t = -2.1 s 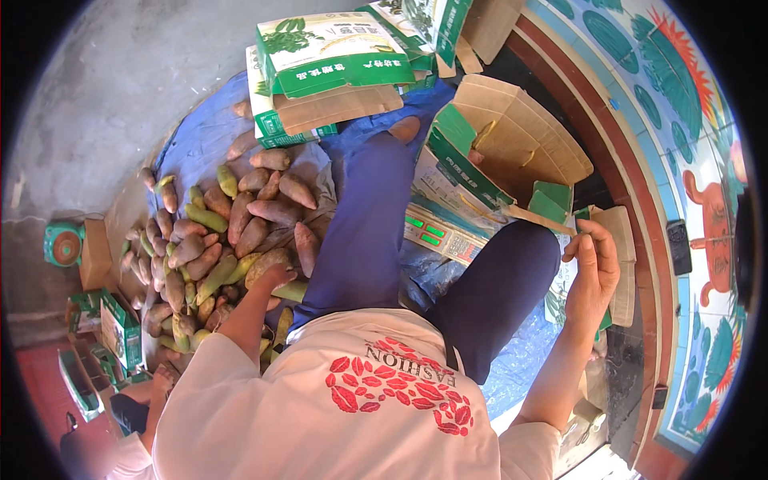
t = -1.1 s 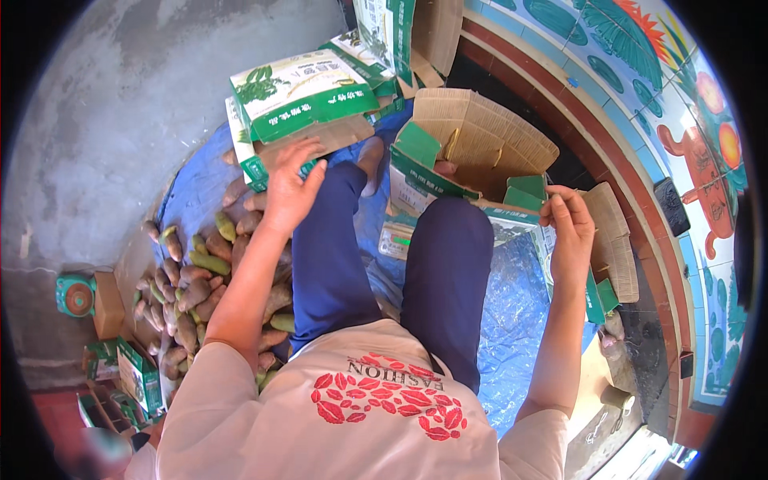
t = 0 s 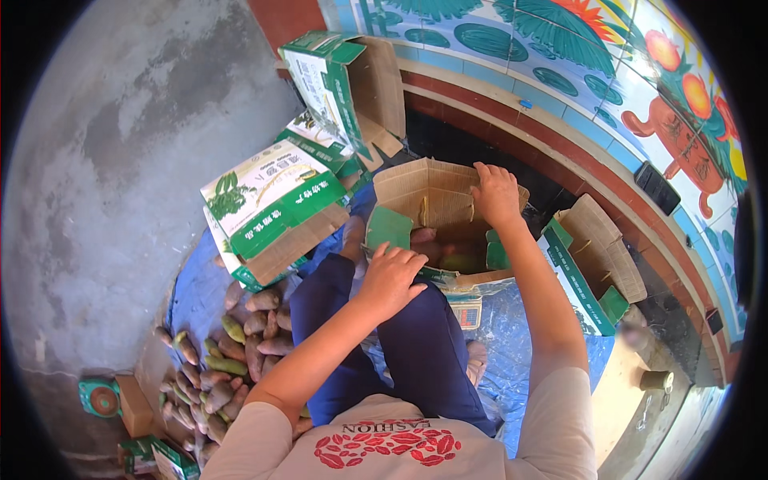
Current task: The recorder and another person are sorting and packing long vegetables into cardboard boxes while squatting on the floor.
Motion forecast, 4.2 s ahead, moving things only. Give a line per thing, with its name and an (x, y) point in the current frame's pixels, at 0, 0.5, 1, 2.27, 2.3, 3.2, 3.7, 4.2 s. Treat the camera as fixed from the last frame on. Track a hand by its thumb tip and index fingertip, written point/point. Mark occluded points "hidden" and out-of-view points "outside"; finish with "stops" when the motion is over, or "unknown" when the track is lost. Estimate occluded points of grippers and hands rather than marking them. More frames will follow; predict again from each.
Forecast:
green and white cardboard box with vegetables: (442, 230) (455, 250) (555, 332) (576, 416) (576, 416) (594, 470) hidden hidden
green and white cardboard box: (588, 266) (588, 266) (588, 266) (588, 266) (588, 266) (588, 266) (580, 270) (558, 276)
left hand: (422, 285)/(424, 261) (415, 283)/(412, 277) (471, 324)/(473, 325) (338, 268)/(340, 246) (329, 268)/(330, 245) (303, 272)/(298, 253) (293, 317)/(287, 304) (303, 341)/(299, 333)
right hand: (475, 183)/(479, 167) (470, 212)/(471, 209) (565, 302)/(570, 307) (515, 367)/(518, 364) (516, 368)/(518, 365) (582, 402)/(592, 396) (591, 310)/(598, 300) (618, 285)/(622, 284)

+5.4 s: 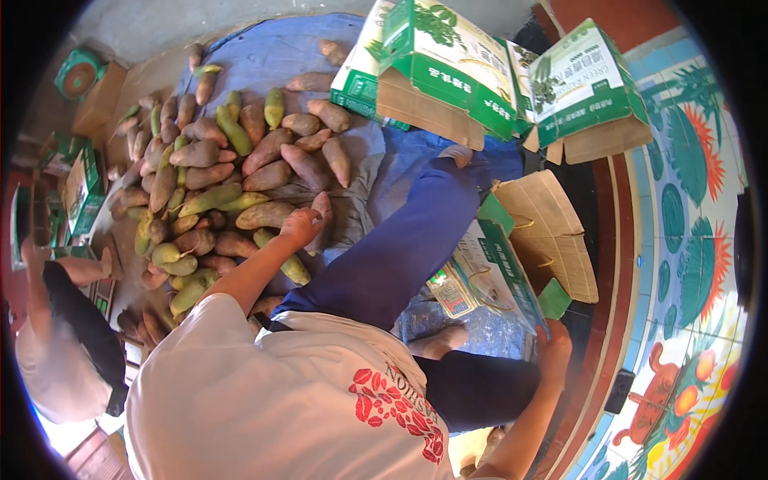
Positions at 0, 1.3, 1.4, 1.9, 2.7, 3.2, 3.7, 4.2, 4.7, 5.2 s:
reddish-purple radish: (320, 222) (320, 222) (320, 222) (321, 218) (318, 229) (307, 252) (307, 245) (318, 210) stops
left hand: (319, 225)/(318, 217) (286, 243)/(282, 230) (283, 239)/(278, 220) (313, 231)/(309, 205) (318, 221)/(321, 212) (287, 266)/(293, 241) (309, 254)/(305, 250) (285, 221)/(272, 194) (281, 230)/(290, 213) (271, 235)/(276, 212)
right hand: (541, 328)/(547, 317) (573, 299)/(569, 294) (580, 301)/(576, 295) (593, 304)/(588, 301) (589, 304)/(586, 302) (581, 299)/(578, 297) (558, 290)/(559, 285) stops

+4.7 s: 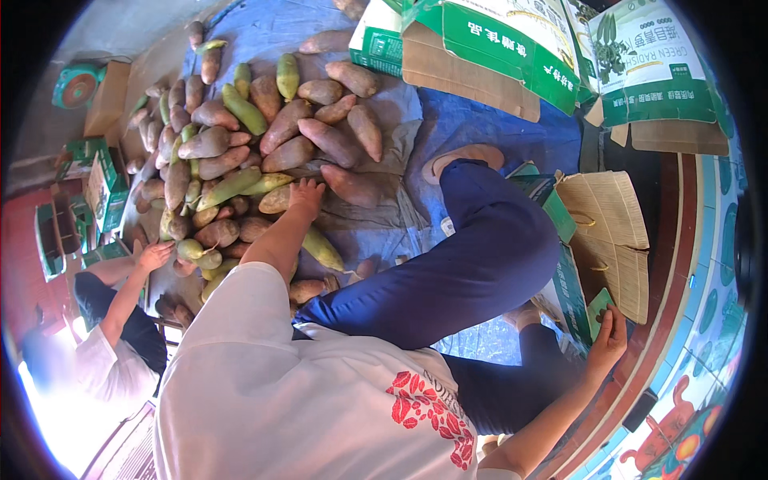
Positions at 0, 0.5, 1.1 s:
brownish-green radish: (286, 198) (282, 205) (269, 163)
left hand: (312, 207)/(321, 187) (301, 215)/(303, 190) (284, 170)/(251, 151)
right hand: (609, 313)/(609, 306) (606, 307)/(605, 302) (586, 312)/(586, 309)

